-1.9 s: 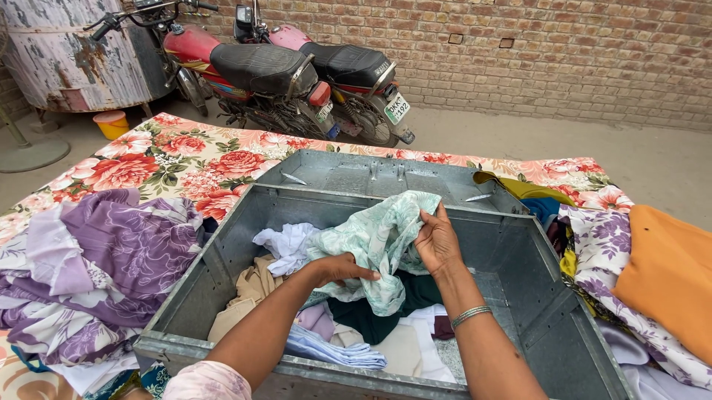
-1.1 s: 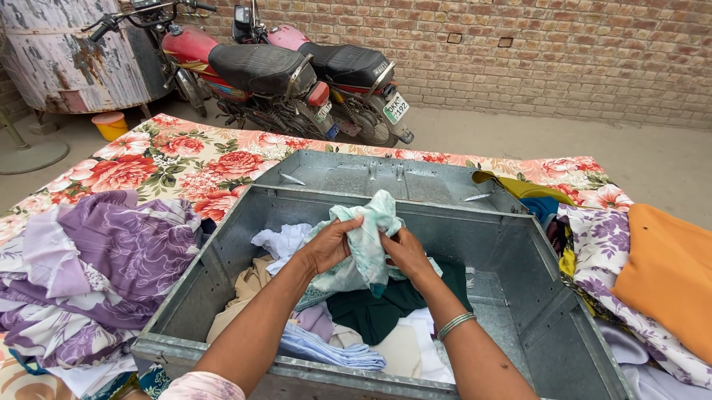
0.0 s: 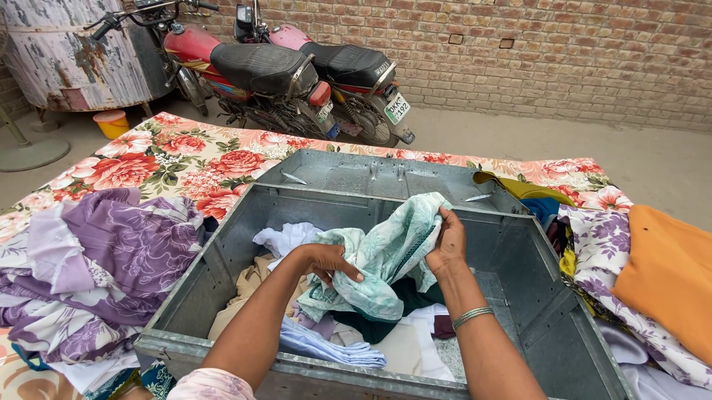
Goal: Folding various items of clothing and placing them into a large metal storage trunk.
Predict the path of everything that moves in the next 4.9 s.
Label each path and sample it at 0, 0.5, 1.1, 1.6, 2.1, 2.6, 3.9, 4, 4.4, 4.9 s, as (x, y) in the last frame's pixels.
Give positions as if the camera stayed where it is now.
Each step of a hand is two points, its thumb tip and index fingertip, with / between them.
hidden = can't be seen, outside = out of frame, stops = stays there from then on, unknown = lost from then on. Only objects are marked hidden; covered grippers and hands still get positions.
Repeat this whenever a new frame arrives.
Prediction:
mint green floral garment: (378, 253) (353, 234) (363, 229) (369, 252) (369, 268) (356, 276) (341, 275) (341, 272) (359, 261) (363, 282)
left hand: (363, 277)/(353, 269) (324, 194)/(332, 193) (315, 192)/(327, 194) (321, 194)/(308, 206) (356, 254)/(330, 212) (370, 228)/(372, 227) (305, 185)/(310, 192) (299, 182)/(304, 189) (313, 184)/(306, 184) (362, 211)/(367, 218)
right hand: (443, 207)/(430, 203) (400, 220)/(396, 232) (429, 204)/(417, 207) (437, 200)/(414, 204) (430, 201)/(413, 208) (405, 206)/(379, 223) (355, 273)/(362, 259) (363, 257)/(367, 251) (409, 204)/(397, 213) (382, 220)/(381, 228)

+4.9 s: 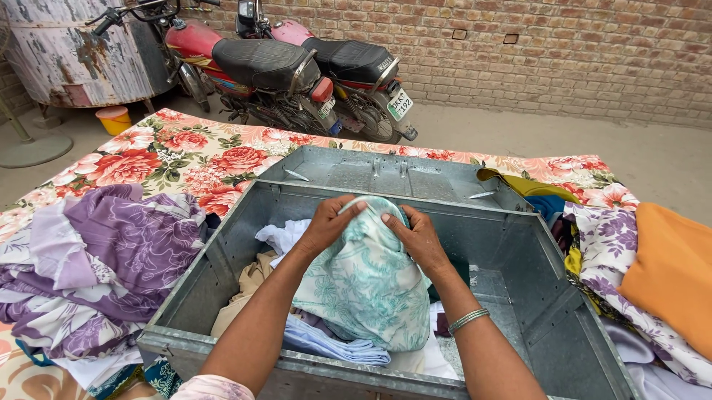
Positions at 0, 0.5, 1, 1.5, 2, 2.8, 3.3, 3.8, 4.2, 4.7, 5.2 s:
mint green floral garment: (365, 278) (357, 266) (366, 284) (354, 265) (358, 288) (345, 257) (350, 263) (350, 259) (357, 286) (354, 280) (355, 266)
left hand: (365, 207)/(369, 214) (321, 175)/(324, 195) (374, 222)/(378, 215) (300, 171)/(308, 178) (357, 202)/(355, 186) (264, 165)/(270, 166) (263, 163)/(271, 166) (243, 169)/(251, 172) (322, 179)/(320, 172) (346, 202)/(343, 203) (323, 190)/(324, 196)
right hand: (385, 216)/(383, 224) (401, 214)/(400, 218) (387, 214)/(382, 218) (401, 226)/(403, 217) (385, 213)/(385, 224) (391, 234)/(390, 223) (379, 239)/(386, 241) (419, 213)/(423, 208) (386, 224)/(385, 228) (381, 244)/(387, 243) (402, 213)/(399, 212)

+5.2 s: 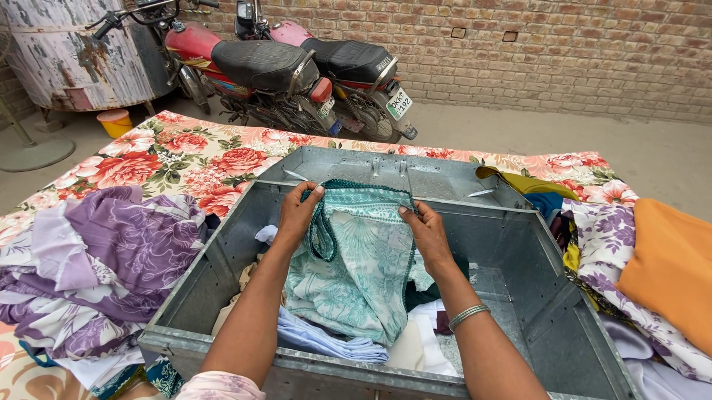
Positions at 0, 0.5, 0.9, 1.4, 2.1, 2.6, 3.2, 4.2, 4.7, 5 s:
mint green floral garment: (354, 264) (355, 268) (363, 279) (345, 257) (354, 244) (380, 236) (392, 243) (373, 265) (379, 282) (389, 256)
left hand: (322, 189)/(323, 195) (328, 201)/(330, 200) (379, 235)/(379, 223) (312, 174)/(312, 184) (339, 184)/(327, 168) (357, 251)/(352, 237) (396, 255)/(383, 209) (354, 208)/(353, 200) (404, 262)/(404, 237) (351, 227)/(362, 212)
right hand: (400, 211)/(397, 211) (394, 206)/(389, 204) (377, 232)/(375, 222) (369, 244)/(380, 227) (392, 212)/(374, 219) (451, 189)/(427, 184) (416, 207)/(427, 191) (425, 257)/(448, 256) (411, 266)/(416, 256) (441, 235)/(444, 228)

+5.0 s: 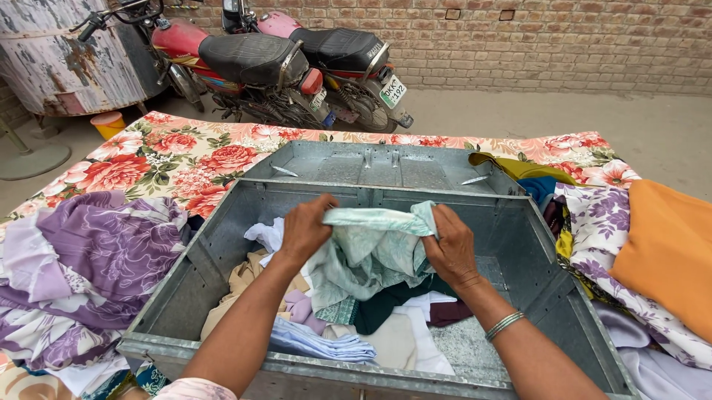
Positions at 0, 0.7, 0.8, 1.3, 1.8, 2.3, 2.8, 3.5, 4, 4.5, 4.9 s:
mint green floral garment: (369, 250) (384, 228) (385, 226) (375, 249) (350, 229) (391, 240) (426, 231) (425, 220) (424, 228) (388, 280) (367, 220)
left hand: (332, 222)/(342, 207) (266, 184)/(259, 178) (260, 180)/(252, 181) (290, 183)/(307, 182) (264, 172)/(296, 158) (352, 214)/(347, 188) (365, 238)/(371, 231) (355, 212)/(359, 206) (340, 202)/(338, 185) (390, 264)/(381, 228) (349, 202)/(357, 195)
right hand: (419, 226)/(423, 219) (507, 184)/(514, 182) (507, 184)/(516, 179) (435, 214)/(459, 183) (404, 253)/(402, 248) (455, 200)/(445, 193) (506, 185)/(480, 180) (520, 194)/(497, 186) (496, 197)/(475, 191) (422, 224)/(391, 212) (389, 264)/(419, 203)

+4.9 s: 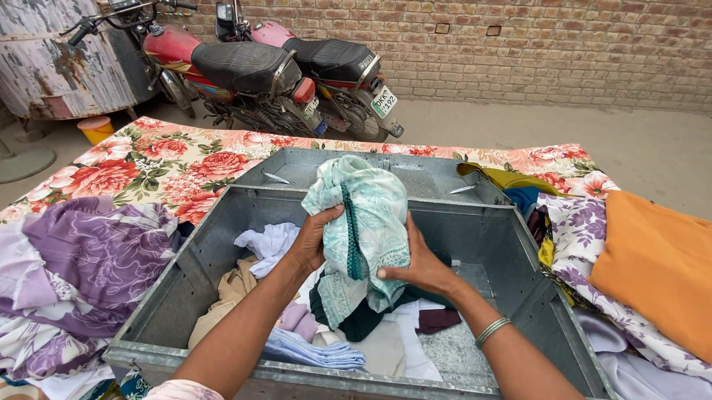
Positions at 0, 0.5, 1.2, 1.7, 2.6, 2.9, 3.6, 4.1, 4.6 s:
mint green floral garment: (362, 228) (378, 224) (395, 220) (386, 219) (91, 184) (1, 200) (35, 229) (66, 242) (75, 253)
left hand: (345, 210)/(352, 204) (354, 217)/(366, 211) (342, 211)/(359, 216) (337, 210)/(351, 209) (81, 183)/(107, 169) outside/(28, 191) (24, 195)/(16, 172) (116, 241)/(102, 221) (120, 240)/(108, 222)
right hand: (383, 271)/(412, 213) (386, 257)/(378, 246) (442, 219)/(416, 213) (427, 231)/(417, 225) (249, 178)/(231, 142) (143, 166)/(163, 154) (67, 211)/(81, 165) (107, 293)/(127, 221) (114, 291)/(136, 224)

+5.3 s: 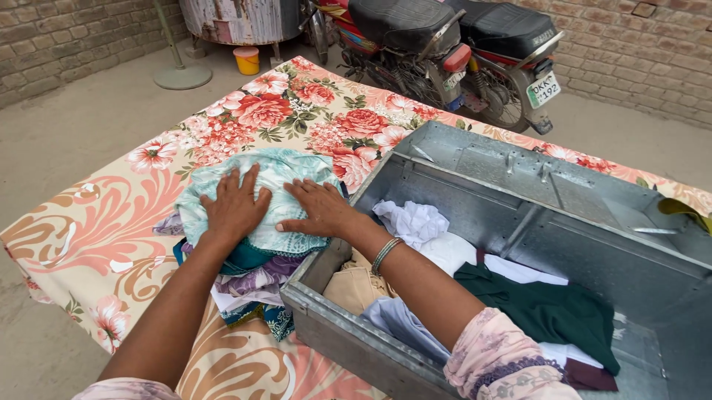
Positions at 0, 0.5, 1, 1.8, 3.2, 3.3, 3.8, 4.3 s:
light blue garment: (403, 328) (403, 328) (414, 336) (460, 309) (458, 303) (460, 301) (451, 307) (449, 316)
left hand: (267, 191)/(255, 165) (269, 175)/(259, 147) (395, 341)/(415, 322) (518, 268)/(510, 222) (490, 232)/(490, 249) (488, 222)/(503, 256) (508, 271)/(510, 253) (512, 271)/(514, 267)
right hand: (280, 232)/(288, 184) (391, 288)/(383, 249) (457, 366)/(449, 322) (532, 269)/(539, 262) (583, 271)/(587, 257) (556, 285)/(558, 274) (554, 267)/(540, 253) (531, 275)/(528, 255)

